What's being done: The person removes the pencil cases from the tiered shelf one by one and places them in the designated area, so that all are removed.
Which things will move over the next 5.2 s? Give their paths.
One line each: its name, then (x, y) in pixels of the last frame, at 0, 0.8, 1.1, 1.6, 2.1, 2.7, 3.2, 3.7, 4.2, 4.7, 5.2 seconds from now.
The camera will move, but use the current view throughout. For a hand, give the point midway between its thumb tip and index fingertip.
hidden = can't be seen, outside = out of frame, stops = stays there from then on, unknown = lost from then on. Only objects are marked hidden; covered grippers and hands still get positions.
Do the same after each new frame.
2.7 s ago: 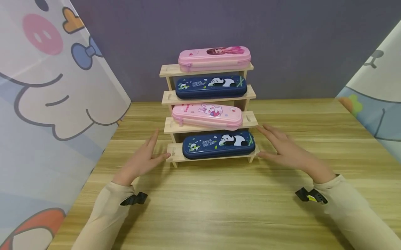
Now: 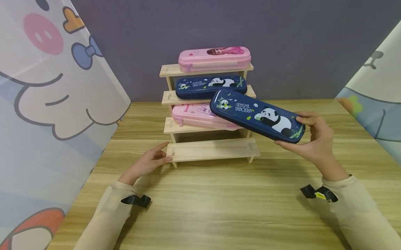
navy panda pencil case: (258, 115) (282, 95) (286, 94) (287, 99) (283, 109) (279, 117) (271, 122) (268, 120) (265, 118) stops
right hand: (294, 132) (309, 116) (311, 112) (307, 114) (303, 119) (297, 124) (283, 130) (278, 128) (273, 127) (270, 126) (273, 127)

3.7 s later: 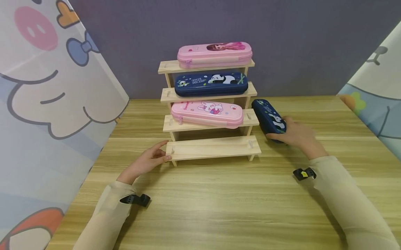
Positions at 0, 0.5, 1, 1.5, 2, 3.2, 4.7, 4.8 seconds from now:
navy panda pencil case: (269, 118) (265, 115) (263, 113) (265, 114) (271, 109) stops
right hand: (279, 126) (273, 124) (271, 123) (274, 125) (277, 120) (258, 123) (232, 118) (231, 118)

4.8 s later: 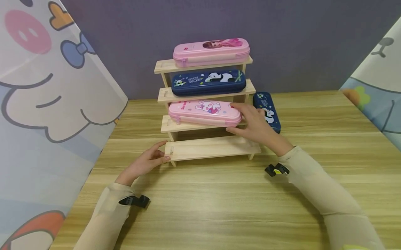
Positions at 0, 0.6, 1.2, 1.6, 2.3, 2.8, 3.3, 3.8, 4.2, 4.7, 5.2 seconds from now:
pink bunny pencil case: (205, 112) (205, 112) (210, 112) (214, 112) (234, 114) (254, 116) (270, 118) (283, 120) (291, 120) (299, 115) (303, 110)
right hand: (230, 117) (232, 119) (236, 123) (241, 122) (262, 125) (287, 130) (303, 132) (323, 136) (333, 136) (334, 130) (335, 129)

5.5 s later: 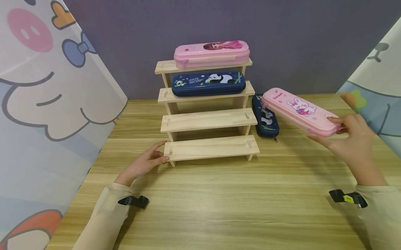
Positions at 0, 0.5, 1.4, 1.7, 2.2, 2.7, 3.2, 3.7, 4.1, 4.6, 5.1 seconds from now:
pink bunny pencil case: (300, 111) (297, 107) (299, 108) (296, 109) (293, 111) (290, 115) (290, 115) (292, 109) stops
right hand: (325, 130) (323, 129) (318, 121) (315, 121) (312, 125) (310, 136) (312, 138) (313, 132) (305, 128) (293, 129) (279, 130)

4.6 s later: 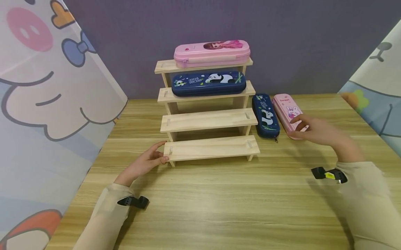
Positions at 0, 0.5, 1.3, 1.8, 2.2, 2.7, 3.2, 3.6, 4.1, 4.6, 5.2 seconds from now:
right hand: (294, 130) (280, 131) (269, 134) (261, 134) (257, 131) (253, 105) (250, 84) (245, 85) (243, 84) (241, 83) (238, 85)

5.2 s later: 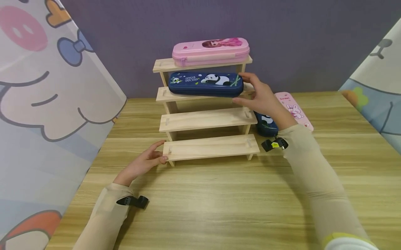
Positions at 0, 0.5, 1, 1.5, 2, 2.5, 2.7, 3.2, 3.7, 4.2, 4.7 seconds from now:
navy panda pencil case: (206, 83) (206, 84) (209, 87) (214, 88) (218, 89) (225, 86) (227, 85) (237, 77) (251, 71) (275, 65) (301, 64)
right hand: (238, 84) (234, 86) (234, 96) (243, 100) (249, 102) (256, 102) (257, 101) (268, 98) (280, 94) (302, 91) (325, 90)

